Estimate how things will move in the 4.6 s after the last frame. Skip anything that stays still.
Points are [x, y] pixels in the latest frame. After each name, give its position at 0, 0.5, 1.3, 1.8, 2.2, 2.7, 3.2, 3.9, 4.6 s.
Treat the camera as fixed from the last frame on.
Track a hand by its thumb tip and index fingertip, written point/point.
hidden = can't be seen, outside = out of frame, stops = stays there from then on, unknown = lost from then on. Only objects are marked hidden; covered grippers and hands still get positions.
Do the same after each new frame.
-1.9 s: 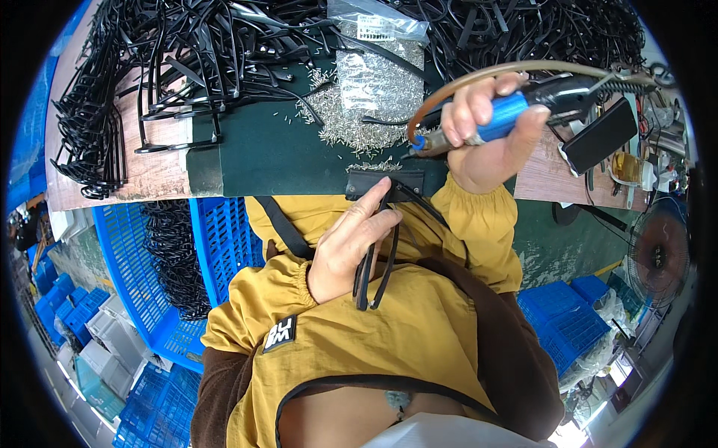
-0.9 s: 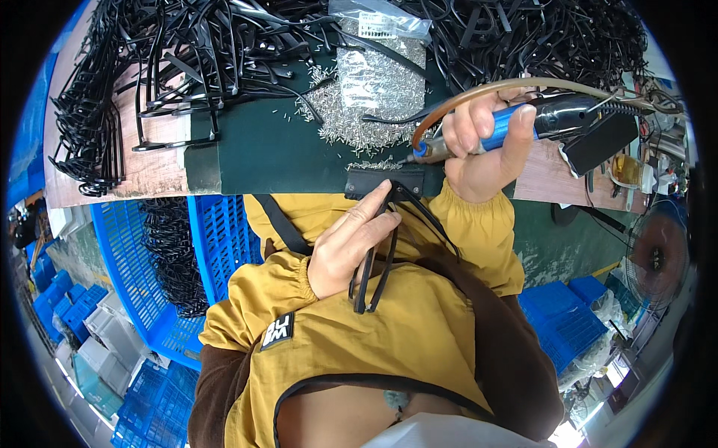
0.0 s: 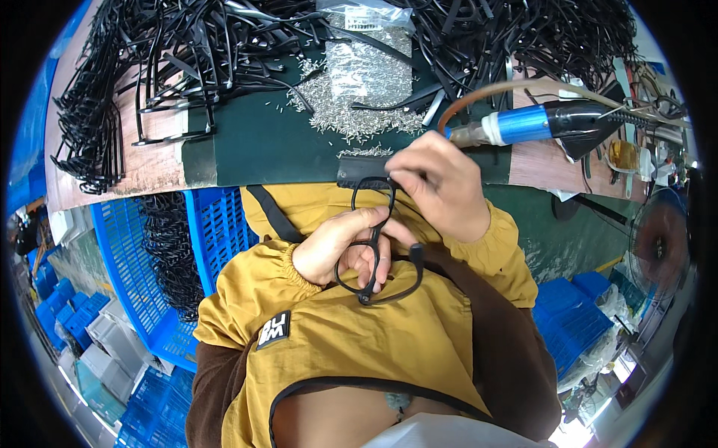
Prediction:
blue and black electric screwdriver: [527, 123] [527, 123] [512, 132] [477, 142] [495, 125] [557, 112] [553, 107] stops
black eyeglass frame: [376, 239] [375, 239] [378, 241] [374, 243] [370, 239] [154, 200] [170, 93] [170, 101] [170, 109]
black eyeglass frame: hidden hidden hidden hidden hidden hidden hidden outside [352, 239]
black temple arm: hidden hidden hidden hidden hidden hidden hidden [542, 128] [439, 155]
left hand: [383, 202]/[409, 240] [386, 201]/[406, 208] [388, 195]/[407, 194] [387, 198]/[399, 201] [375, 191]/[396, 195] [130, 164]/[127, 177] [179, 53]/[179, 67] unknown
right hand: [396, 172]/[394, 159] [387, 163]/[388, 152] [554, 153]/[508, 89] [511, 164]/[477, 116] [542, 137]/[495, 96] [568, 110]/[552, 91] [495, 125]/[507, 99] [526, 121]/[529, 109] [407, 162]/[400, 156]

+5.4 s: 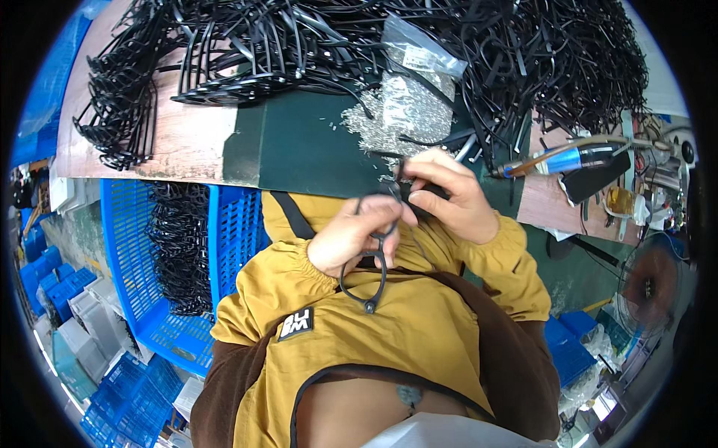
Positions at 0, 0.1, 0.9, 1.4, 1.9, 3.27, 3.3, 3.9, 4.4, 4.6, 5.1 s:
blue and black electric screwdriver: [564, 161] [564, 161] [564, 161] [564, 161] [564, 161] [536, 155] [537, 158] [512, 151] [535, 166] [536, 185] [519, 192]
black eyeglass frame: [372, 251] [352, 225] [350, 210] [371, 239] [381, 242] [395, 251] [395, 250] [394, 249] [385, 237] [402, 263] [393, 257]
black temple arm: [395, 159] [335, 155] [393, 206] [412, 276] [419, 305] [427, 315] [428, 316] [427, 314] [334, 298] [332, 267] [316, 252]
black temple arm: hidden hidden [469, 188] [456, 190] [459, 223] [459, 230] [459, 229] [449, 225] [321, 169] [376, 175] [375, 170]
left hand: [391, 199]/[405, 217] [363, 177]/[382, 193] [364, 186]/[347, 173] [391, 246]/[369, 224] [390, 223]/[407, 213] [398, 238]/[419, 225] [398, 238]/[419, 225] [399, 235]/[418, 225] [398, 212]/[416, 230] [419, 228]/[423, 241] [417, 222]/[429, 227]
right hand: [413, 186]/[401, 168] [408, 151]/[388, 132] [440, 187]/[439, 182] [431, 188]/[430, 186] [456, 212]/[442, 204] [546, 154]/[531, 129] [547, 155]/[531, 129] [495, 147]/[493, 148] [536, 152]/[532, 140] [530, 179]/[528, 147] [502, 193]/[499, 177]

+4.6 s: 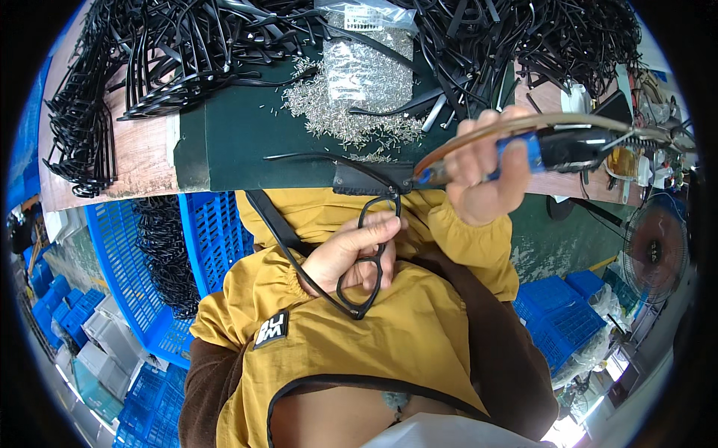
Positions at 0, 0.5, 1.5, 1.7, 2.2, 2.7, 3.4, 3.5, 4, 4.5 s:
blue and black electric screwdriver: [522, 153] [494, 161] [548, 118] [547, 115] [543, 113] [546, 111] [543, 114] [543, 113] [544, 113] [548, 122]
black eyeglass frame: [374, 253] [363, 247] [137, 185] [137, 183] [145, 145] hidden hidden hidden hidden hidden
stack of black eyeglass frames: [166, 90] [166, 90] [166, 90] [166, 90] [132, 110] [100, 122] hidden hidden hidden hidden
black temple arm: [297, 265] [278, 252] hidden hidden hidden hidden hidden hidden hidden hidden
left hand: [389, 213]/[396, 226] [386, 205]/[401, 209] [125, 147]/[127, 163] [126, 143]/[127, 159] [181, 98]/[171, 115] [148, 136]/[125, 121] [101, 24]/[90, 22] [101, 19]/[98, 36] [39, 142]/[40, 143] [45, 98]/[45, 96]
right hand: [512, 147]/[507, 106] [474, 168]/[471, 148] [544, 110]/[525, 89] [545, 110]/[528, 84] [541, 106]/[515, 82] [545, 107]/[521, 85] [544, 99]/[532, 82] [544, 101]/[533, 82] [547, 96]/[527, 99] [507, 103]/[519, 78]

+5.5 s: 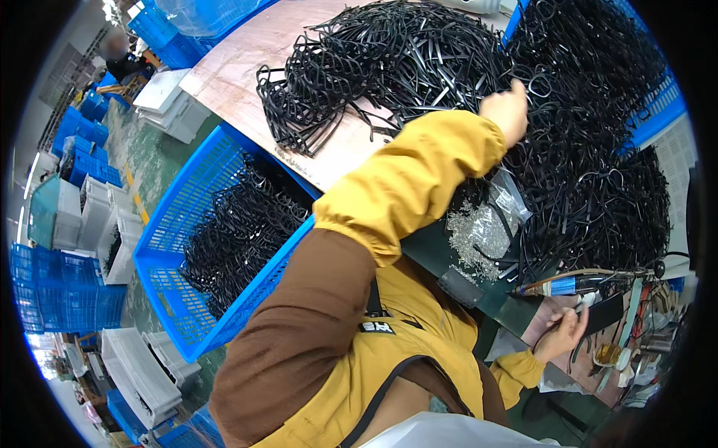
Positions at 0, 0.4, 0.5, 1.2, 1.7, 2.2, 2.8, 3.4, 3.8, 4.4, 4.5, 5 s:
blue and black electric screwdriver: [564, 287] [564, 287] [564, 287] [564, 287] [564, 287] [564, 287] [564, 287] [564, 287] [564, 287] [564, 287] [563, 284] [557, 270]
black eyeglass frame: [518, 95] [454, 111] [450, 163] [428, 318] [432, 320] [401, 254] [429, 222] [431, 289] [438, 302] [432, 315] [431, 312] [437, 316]
black temple arm: [563, 323] [545, 337] [529, 332] [498, 294] [492, 282] [463, 228] [414, 154] [450, 297] [460, 336] [439, 367] stops
black temple arm: hidden hidden hidden hidden hidden hidden [509, 305] [493, 285] [499, 286] [477, 315] [479, 315] [482, 320]
left hand: [513, 113]/[506, 91] [457, 105]/[458, 120] [458, 144]/[461, 154] [457, 299]/[460, 318] [460, 299]/[460, 317] [405, 212]/[415, 226] [420, 187]/[435, 200] [440, 299]/[437, 275] [450, 305]/[446, 292] [435, 310]/[455, 303] [436, 310]/[457, 303] [441, 312]/[460, 305]
right hand: [571, 311]/[581, 304] [562, 326]/[571, 315] [532, 321]/[546, 307] [481, 291]/[484, 288] [477, 285]/[480, 282] [449, 215]/[458, 195] [511, 304]/[509, 302] [497, 281]/[492, 276] [490, 281]/[486, 278] [577, 305]/[584, 289] [578, 300]/[583, 274] [576, 286]/[557, 266]

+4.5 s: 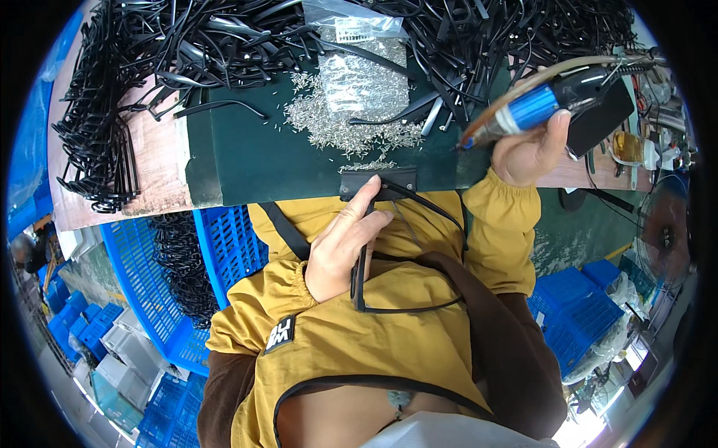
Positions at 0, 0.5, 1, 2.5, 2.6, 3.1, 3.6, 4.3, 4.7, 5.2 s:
blue and black electric screwdriver: [535, 108] [515, 102] [490, 127] [507, 118] [490, 135] [489, 130] [479, 135] [496, 107] [498, 166] [474, 161]
black eyeglass frame: [363, 246] [373, 246] [372, 250] [375, 253] [377, 253] [373, 252] [371, 255] [381, 259] [377, 250] [369, 252]
black temple arm: [415, 310] [421, 307] [417, 310] [417, 305] [418, 305] [412, 306] [410, 305] [319, 277] [282, 263] [274, 255]
black temple arm: [430, 205] [439, 210] [426, 210] [435, 217] [432, 215] [430, 213] [427, 216] [342, 208] [331, 186] [347, 155]
left hand: [370, 233]/[386, 214] [377, 232]/[392, 213] [381, 234]/[392, 217] [378, 229]/[390, 218] [379, 230]/[391, 218] [382, 233]/[390, 217] [379, 234]/[387, 219] [392, 225]/[415, 245] [377, 192]/[405, 213] [382, 196]/[399, 222]
right hand: [571, 117]/[553, 69] [562, 105]/[506, 78] [473, 129]/[453, 95] [490, 101]/[490, 100] [473, 120]/[473, 104] [459, 124]/[466, 102] [444, 125]/[462, 111] [480, 90]/[479, 94] [463, 161]/[490, 133] [451, 165]/[475, 150]

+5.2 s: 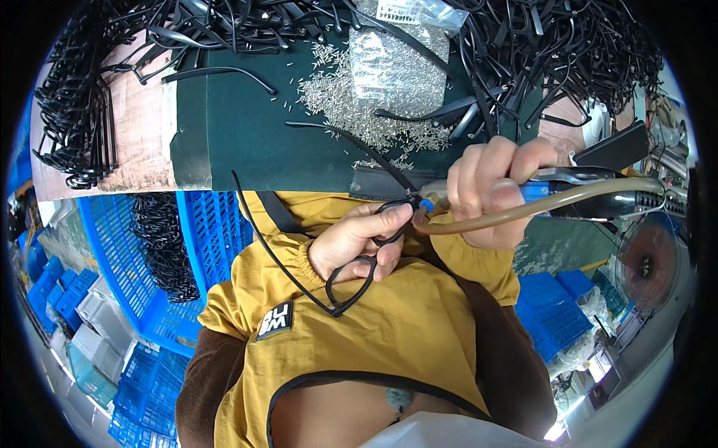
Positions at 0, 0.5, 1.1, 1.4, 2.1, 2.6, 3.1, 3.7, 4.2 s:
blue and black electric screwdriver: [530, 197] [577, 134] [582, 144] stops
black eyeglass frame: [371, 252] [240, 174] hidden hidden [193, 150] stops
black eyeglass frame: hidden hidden hidden hidden [366, 242] [367, 244] [369, 245] [341, 215] [349, 198]
black temple arm: [269, 251] hidden hidden hidden [142, 105] stops
black temple arm: [359, 143] hidden hidden hidden [238, 76] stops
black temple arm: hidden hidden [543, 98] [525, 115] [450, 180] [432, 162] [425, 156] [351, 132] [285, 99]
black temple arm: hidden hidden hidden hidden hidden hidden hidden outside [534, 227]
left hand: [396, 197]/[409, 225] [213, 165]/[224, 133] outside outside [389, 199]/[412, 215] [389, 202]/[411, 220] [392, 202]/[407, 223] [347, 159]/[373, 176] [326, 136]/[357, 152]
right hand: [497, 190]/[516, 174] [610, 152]/[574, 93] [530, 99]/[553, 76] [557, 108]/[575, 95] [427, 173]/[422, 166] [408, 174]/[408, 164] [401, 173]/[399, 168] outside [502, 210]/[518, 208]

